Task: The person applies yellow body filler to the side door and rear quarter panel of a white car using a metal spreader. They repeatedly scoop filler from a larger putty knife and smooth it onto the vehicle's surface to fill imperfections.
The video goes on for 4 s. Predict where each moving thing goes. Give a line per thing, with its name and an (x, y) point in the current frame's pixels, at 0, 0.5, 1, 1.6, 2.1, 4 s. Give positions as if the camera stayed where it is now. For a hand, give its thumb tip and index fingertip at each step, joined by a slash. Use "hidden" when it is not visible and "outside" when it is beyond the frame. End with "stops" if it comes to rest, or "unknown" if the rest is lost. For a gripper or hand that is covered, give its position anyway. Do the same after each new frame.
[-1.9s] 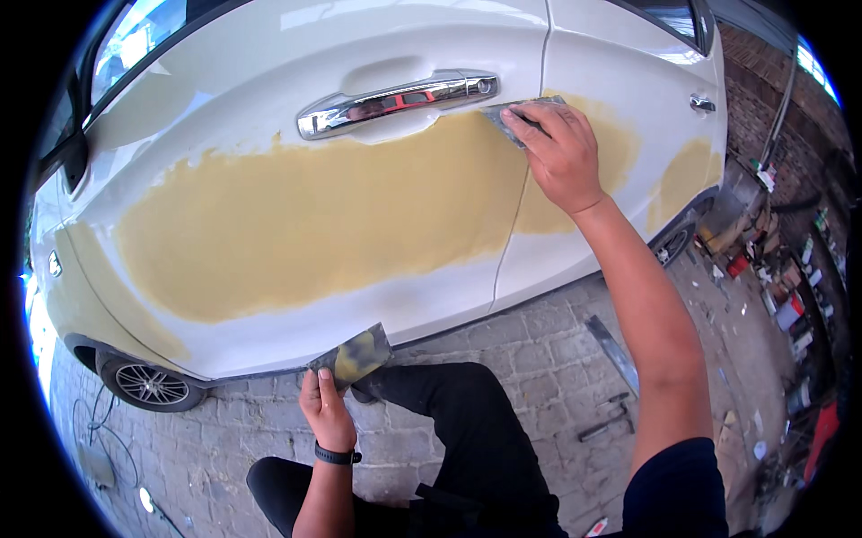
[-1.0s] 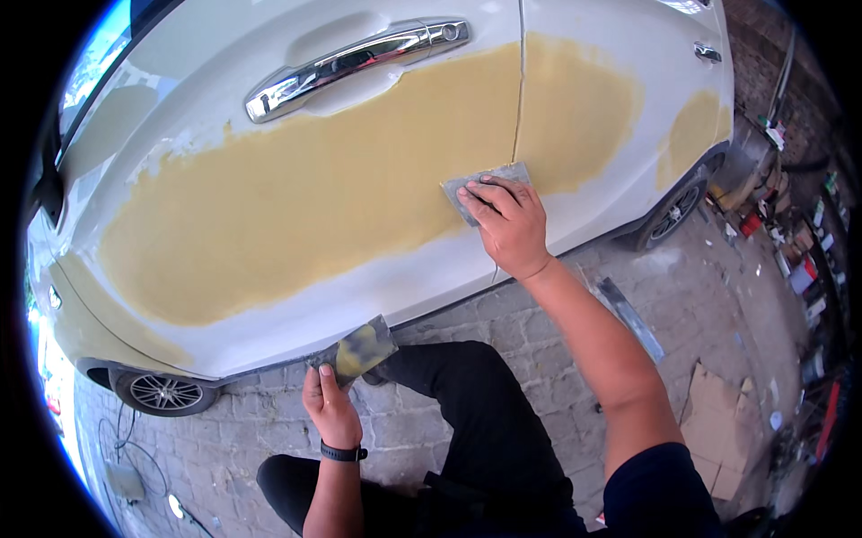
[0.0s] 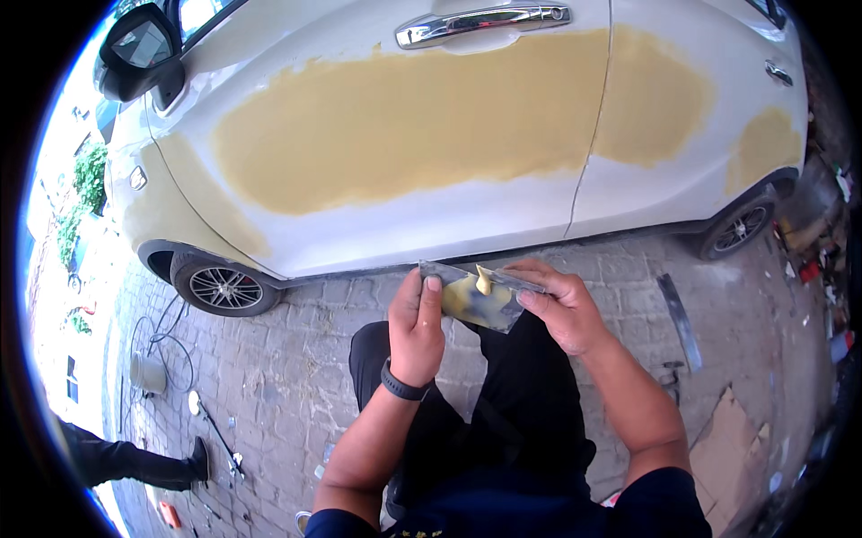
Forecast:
small metal spreader: (512, 280) (599, 236) (619, 258) (769, 297) (808, 220) (839, 231)
long metal putty knife: (471, 297) (535, 242) (592, 269) (752, 194) (784, 95) hidden
white rear car door: (695, 87) (695, 87) (695, 87) (695, 87) (721, 41) hidden
left hand: (432, 280)/(447, 279) (496, 255)/(510, 238) (579, 283)/(586, 275) (737, 151)/(734, 156) (774, 70)/(775, 77) unknown
right hand: (521, 297)/(500, 280) (618, 236)/(612, 223) (633, 256)/(627, 249) (776, 300)/(769, 295) (815, 224)/(808, 224) (838, 223)/(832, 219)

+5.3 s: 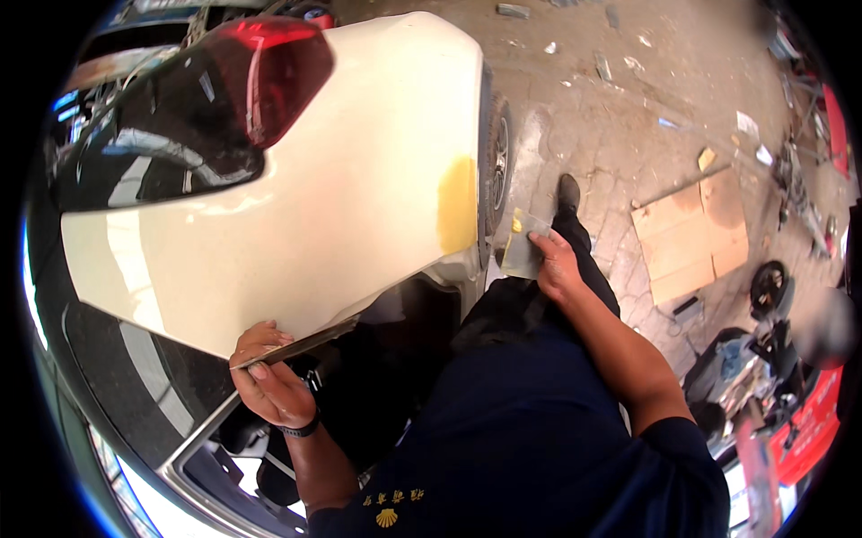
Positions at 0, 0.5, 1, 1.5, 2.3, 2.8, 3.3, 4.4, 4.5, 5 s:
small metal spreader: (525, 243) (480, 242) (455, 255) (455, 259) (472, 225) (477, 215) (468, 205) (479, 246) (465, 240) (485, 238)
long metal putty knife: (299, 346) (352, 319) (325, 312) (322, 306) (322, 307) (328, 308) (329, 306) (319, 311) stops
left hand: (254, 367)/(271, 349) (305, 328)/(314, 316) (286, 328)/(296, 314) (281, 328)/(288, 309) (283, 328)/(289, 310) (287, 327)/(297, 314) (290, 325)/(300, 312) (280, 331)/(283, 306) stops
right hand: (530, 234)/(525, 225) (482, 248)/(480, 237) (461, 265)/(460, 250) (456, 268)/(454, 251) (469, 238)/(470, 221) (473, 225)/(473, 208) (466, 216)/(466, 200) (474, 250)/(477, 233) (462, 254)/(466, 234) (486, 248)/(487, 234)

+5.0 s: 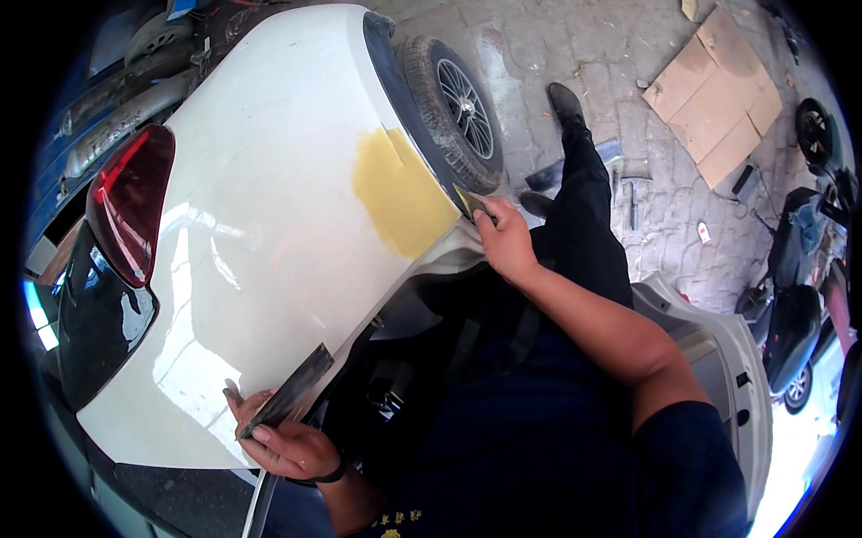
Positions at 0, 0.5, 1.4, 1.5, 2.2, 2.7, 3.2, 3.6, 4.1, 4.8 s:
small metal spreader: (471, 203) (464, 199) (466, 226) (475, 214) (467, 203) (454, 209) (436, 183) (442, 167) (438, 153) (417, 134)
right hand: (478, 215)/(472, 198) (460, 209)/(451, 191) (470, 233)/(460, 217) (477, 225)/(468, 210) (476, 211)/(465, 197) (461, 216)/(451, 202) (434, 191)/(430, 173) (448, 172)/(442, 159) (444, 158)/(439, 151) (425, 141)/(418, 131)

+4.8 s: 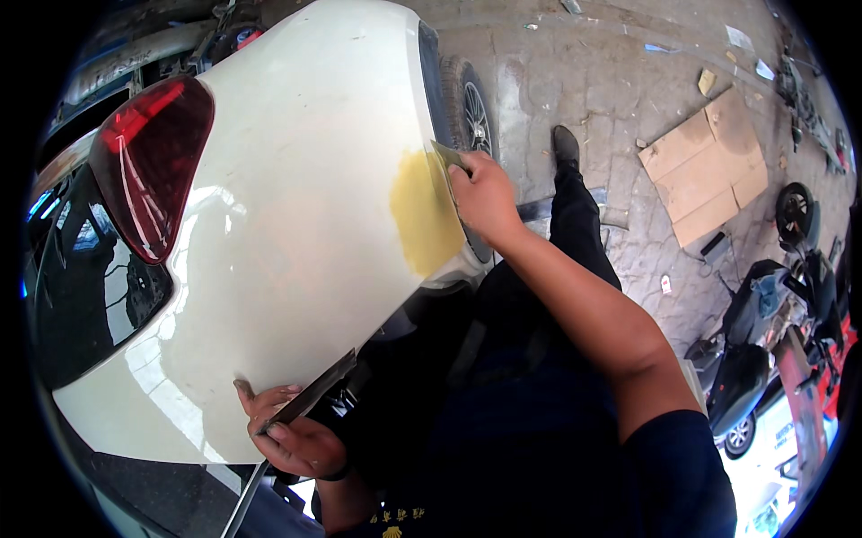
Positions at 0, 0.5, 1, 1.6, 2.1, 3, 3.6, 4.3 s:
small metal spreader: (448, 160) (423, 201) (452, 204) (491, 276) (476, 220) (435, 177) (452, 212) (451, 210)
long metal putty knife: (311, 391) (315, 393) (339, 379) (402, 299) (402, 322) (325, 376) (315, 381) (306, 386)
left hand: (274, 423)/(281, 406) (277, 425)/(284, 405) (293, 399)/(310, 378) (355, 305)/(372, 292) (364, 357)/(367, 335) (288, 411)/(293, 391) (279, 414)/(281, 390) (265, 418)/(266, 395)
right hand: (456, 169)/(449, 156) (439, 215)/(425, 191) (466, 219)/(455, 196) (506, 287)/(488, 273) (486, 210)/(471, 195) (458, 196)/(430, 175) (474, 226)/(449, 209) (462, 236)/(437, 226)

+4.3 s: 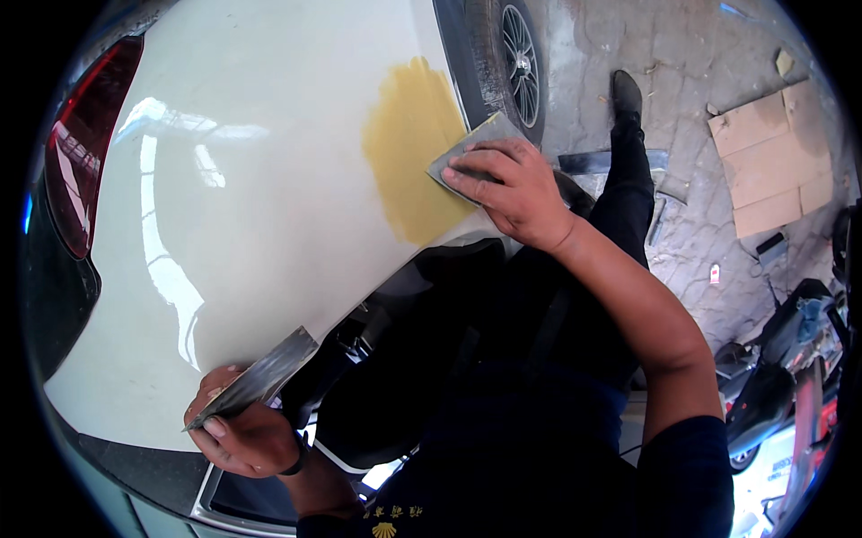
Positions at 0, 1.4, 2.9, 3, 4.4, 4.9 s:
small metal spreader: (470, 153) (494, 204) (399, 85) (406, 89) (490, 319) (487, 109)
long metal putty knife: (257, 379) (247, 370) (258, 383) (259, 383) (356, 373) (311, 359)
left hand: (205, 418)/(213, 388) (194, 413)/(199, 382) (211, 426)/(210, 387) (210, 426)/(209, 387) (291, 392)/(311, 365) (251, 390)/(271, 359)
right hand: (484, 188)/(447, 173) (507, 237)/(478, 226) (430, 100)/(391, 91) (436, 111)/(397, 102) (515, 306)/(487, 289) (492, 103)/(482, 91)

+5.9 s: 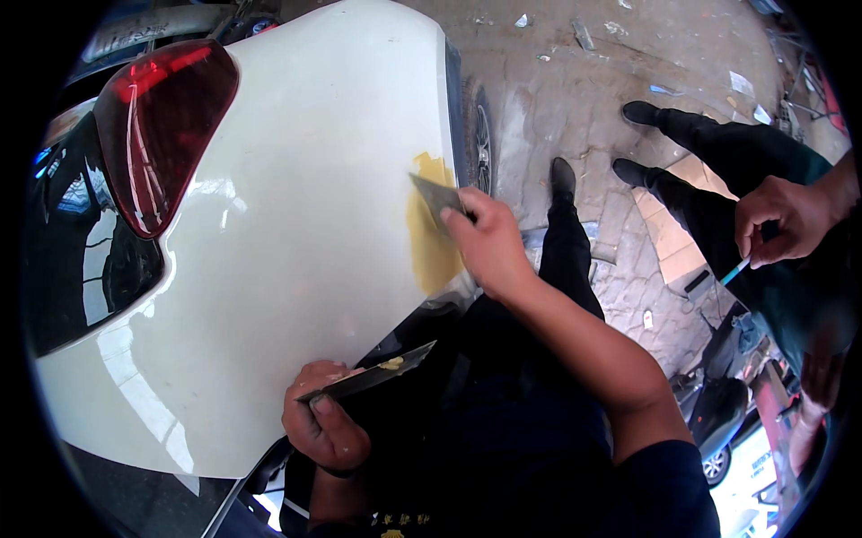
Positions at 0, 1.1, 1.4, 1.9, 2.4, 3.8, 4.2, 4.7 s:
small metal spreader: (438, 199) (469, 237) (456, 257) (494, 301) (473, 261) (497, 319) (497, 314) (463, 185)
long metal putty knife: (373, 375) (380, 378) (382, 381) (413, 385) (414, 395) (433, 343) (446, 368) (292, 389)
left hand: (318, 395)/(332, 378) (322, 391)/(334, 373) (326, 392)/(339, 373) (363, 377)/(378, 374) (367, 396)/(379, 388) (401, 371)/(405, 349) (420, 390)/(424, 369) (251, 428)/(255, 405)
right hand: (449, 221)/(435, 199) (467, 248)/(463, 230) (455, 273)/(451, 248) (502, 313)/(488, 300) (467, 268)/(464, 250) (515, 314)/(502, 297) (511, 306)/(499, 288) (470, 184)/(466, 173)

